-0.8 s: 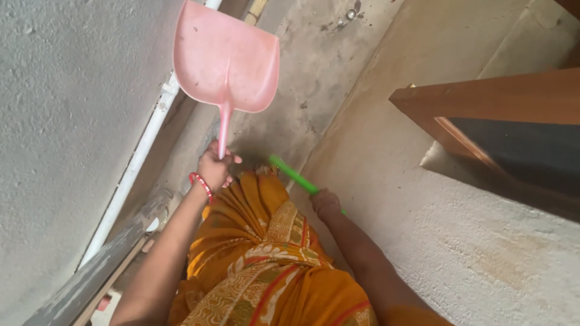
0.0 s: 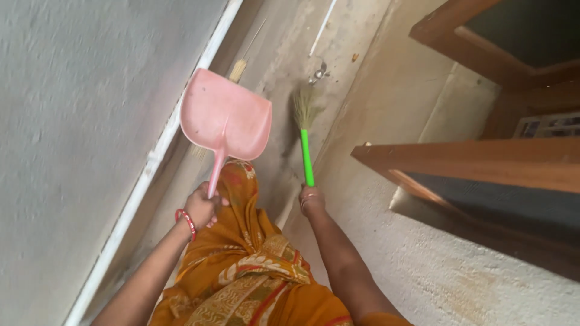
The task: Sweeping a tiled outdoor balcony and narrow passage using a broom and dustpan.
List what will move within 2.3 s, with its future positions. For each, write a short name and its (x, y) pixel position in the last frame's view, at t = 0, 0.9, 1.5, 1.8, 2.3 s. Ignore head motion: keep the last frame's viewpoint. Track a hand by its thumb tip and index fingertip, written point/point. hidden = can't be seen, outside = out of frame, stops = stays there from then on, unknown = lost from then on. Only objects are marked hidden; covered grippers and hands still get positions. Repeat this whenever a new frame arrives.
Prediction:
pink plastic dustpan: (226, 122) (284, 55) (276, 57) (277, 60) (278, 52)
grass broom with green handle: (304, 140) (294, 99) (316, 79) (323, 90) (301, 99)
left hand: (217, 198)/(216, 194) (265, 89)/(265, 94) (262, 89)/(264, 96) (262, 92)/(263, 98) (265, 85)/(266, 91)
right hand: (305, 187)/(304, 188) (300, 151)/(297, 150) (315, 130)/(314, 129) (326, 135)/(325, 136) (313, 147)/(309, 144)

